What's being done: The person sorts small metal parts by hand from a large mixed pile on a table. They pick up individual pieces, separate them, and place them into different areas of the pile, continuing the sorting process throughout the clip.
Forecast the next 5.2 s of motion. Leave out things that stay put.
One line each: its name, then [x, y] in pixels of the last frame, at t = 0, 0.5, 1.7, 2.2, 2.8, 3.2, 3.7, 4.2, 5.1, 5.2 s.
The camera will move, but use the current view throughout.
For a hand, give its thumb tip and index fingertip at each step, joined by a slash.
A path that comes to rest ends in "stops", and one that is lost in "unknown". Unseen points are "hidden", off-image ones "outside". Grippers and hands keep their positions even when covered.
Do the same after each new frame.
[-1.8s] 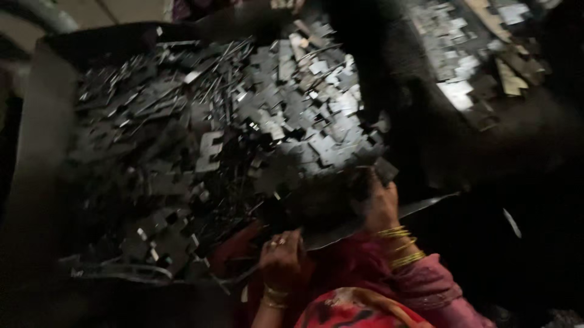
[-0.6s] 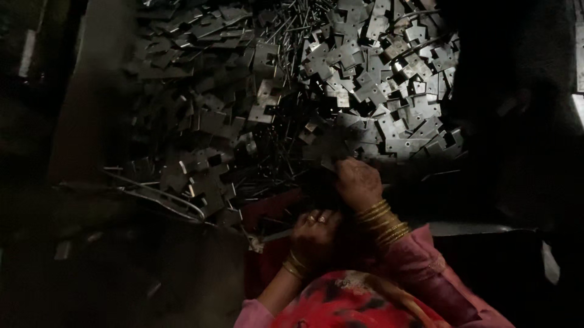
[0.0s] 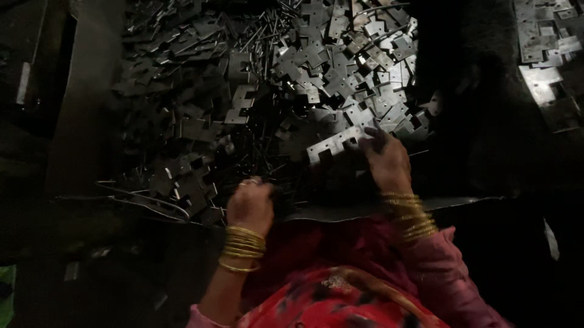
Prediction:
notched steel hinge leaf: [336, 144] [299, 184] [416, 177] [394, 172] [366, 171] [375, 158] [342, 171] [367, 172] outside [554, 3]
notched steel hinge leaf: hidden hidden hidden hidden hidden hidden hidden hidden [242, 131] [249, 117]
left hand: [265, 195]/[269, 187] [223, 187]/[198, 182] [352, 123]/[344, 119] [273, 155]/[269, 151] [299, 124]/[296, 114] [369, 131]/[367, 123] [322, 191]/[323, 182] [252, 148]/[259, 157] [234, 145]/[224, 143] [234, 133]/[227, 130]
right hand: [358, 139]/[367, 130] [293, 194]/[290, 190] [422, 160]/[411, 153] [397, 159]/[390, 148] [372, 150]/[365, 144] [383, 157]/[378, 138] [344, 160]/[342, 149] [362, 182]/[364, 161] [541, 10]/outside outside

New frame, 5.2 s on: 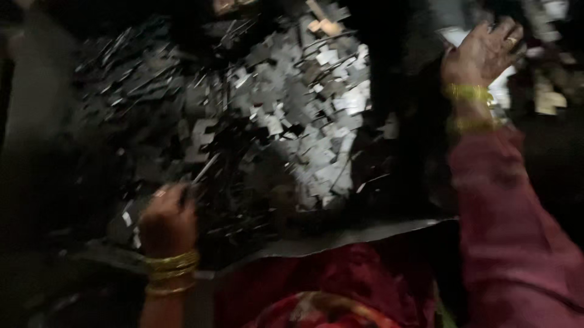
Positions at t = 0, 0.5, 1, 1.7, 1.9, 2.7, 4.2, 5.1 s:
notched steel hinge leaf: [205, 170] [311, 175] [249, 184] [318, 157] [391, 154] [311, 187] [506, 53] hidden
notched steel hinge leaf: hidden hidden hidden hidden hidden hidden [206, 134] [247, 139]
left hand: [190, 189]/[184, 185] [197, 219]/[185, 205] [178, 230]/[179, 222] [263, 149]/[263, 143] [278, 153]/[275, 141] [308, 182]/[311, 161] [195, 153]/[186, 146] [187, 231]/[185, 224]
right hand: [445, 37]/[479, 16] [315, 177]/[306, 172] [256, 194]/[256, 186] [307, 159]/[305, 151] [380, 145]/[379, 137] [322, 168]/[294, 172] [476, 43]/[524, 23] [232, 139]/[237, 138]

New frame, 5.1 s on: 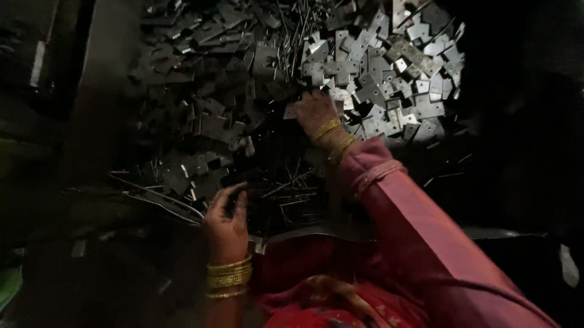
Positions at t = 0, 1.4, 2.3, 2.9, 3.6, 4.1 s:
notched steel hinge leaf: [310, 109] [309, 117] [417, 202] [384, 203] [357, 201] [341, 177]
small tabbed steel hinge leaf: hidden hidden [338, 127] [329, 170] [349, 173] [294, 191]
left hand: [245, 194]/[241, 187] [264, 191]/[253, 180] [322, 139]/[318, 130] [314, 188]/[306, 169] [349, 187]/[361, 156] [281, 210]/[281, 190]
right hand: [295, 107]/[300, 107] [309, 128]/[313, 123] [422, 185]/[415, 175] [381, 193]/[377, 184] [368, 180]/[343, 176] [331, 196]/[348, 152]

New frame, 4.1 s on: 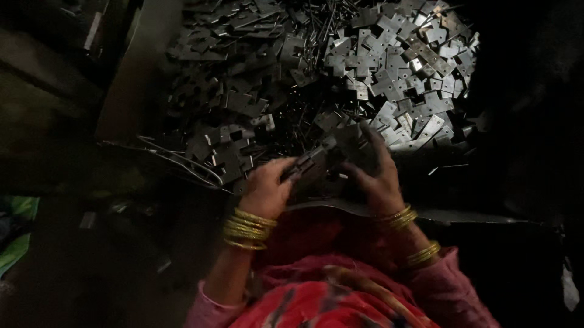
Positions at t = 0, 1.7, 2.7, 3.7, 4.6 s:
notched steel hinge leaf: [354, 148] [379, 153] [400, 144] [369, 167] [338, 188]
left hand: [295, 177]/[296, 160] [352, 156]/[357, 151] [318, 129]/[318, 122] [344, 147]/[347, 135] [317, 180]/[321, 169]
right hand: [343, 166]/[363, 124] [392, 172]/[401, 154] [393, 149]/[392, 140] [380, 157]/[370, 152] [346, 196]/[344, 176]

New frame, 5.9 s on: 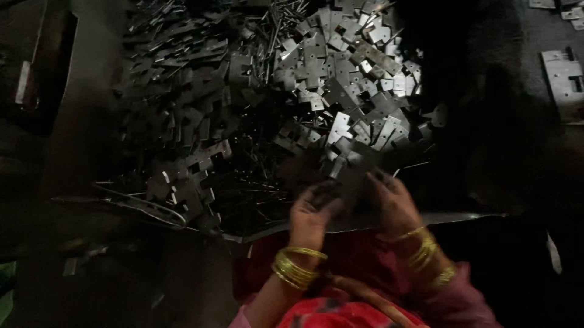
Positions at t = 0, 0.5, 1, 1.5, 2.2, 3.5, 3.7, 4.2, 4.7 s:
notched steel hinge leaf: [352, 170] [298, 126] [397, 109] [367, 177] [306, 203] [333, 173] [327, 163] [278, 142] [389, 132]
left hand: [334, 204]/[328, 186] [239, 210]/[236, 200] [319, 116]/[321, 105] [315, 110]/[315, 107] [296, 202]/[282, 188] [301, 181]/[303, 172] [282, 186]/[279, 181] [227, 186]/[228, 186] [303, 97]/[284, 99]
right hand: [382, 178]/[376, 160] [300, 129]/[296, 127] [386, 102]/[376, 92] [365, 167]/[363, 160] [311, 176]/[310, 167] [349, 174]/[349, 167] [325, 157]/[320, 151] [280, 144]/[276, 141] [377, 134]/[374, 127]

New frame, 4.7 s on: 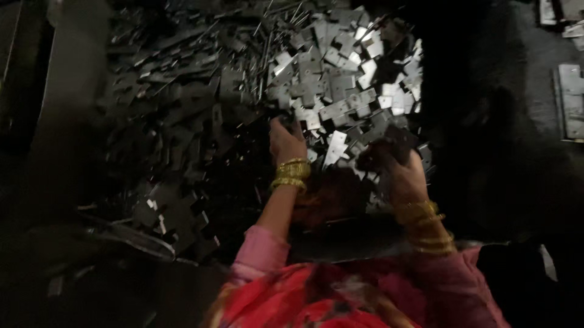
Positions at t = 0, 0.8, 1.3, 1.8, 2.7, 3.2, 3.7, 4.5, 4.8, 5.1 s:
notched steel hinge leaf: [391, 150] [315, 195] [291, 196] [441, 160] hidden hidden hidden hidden hidden hidden
notched steel hinge leaf: hidden hidden hidden hidden hidden [298, 179] [304, 160] [352, 202] [339, 200] [327, 212]
small tabbed steel hinge leaf: hidden hidden hidden hidden hidden hidden hidden hidden [290, 134] [313, 188]
left hand: [299, 112]/[279, 113] [298, 208]/[288, 196] [260, 203]/[259, 198] [195, 206]/[184, 197] [177, 191]/[184, 173] [272, 224]/[268, 214] [261, 196]/[260, 192] [314, 112]/[314, 97] [295, 136]/[293, 123] [324, 188]/[317, 171]
right hand: [378, 152]/[374, 144] [313, 181]/[311, 174] [315, 210]/[313, 196] [453, 184]/[465, 173] [546, 98]/outside [300, 215]/[300, 185] [301, 161]/[300, 157] [355, 185]/[349, 182] [344, 189]/[338, 182] [334, 193]/[313, 195]

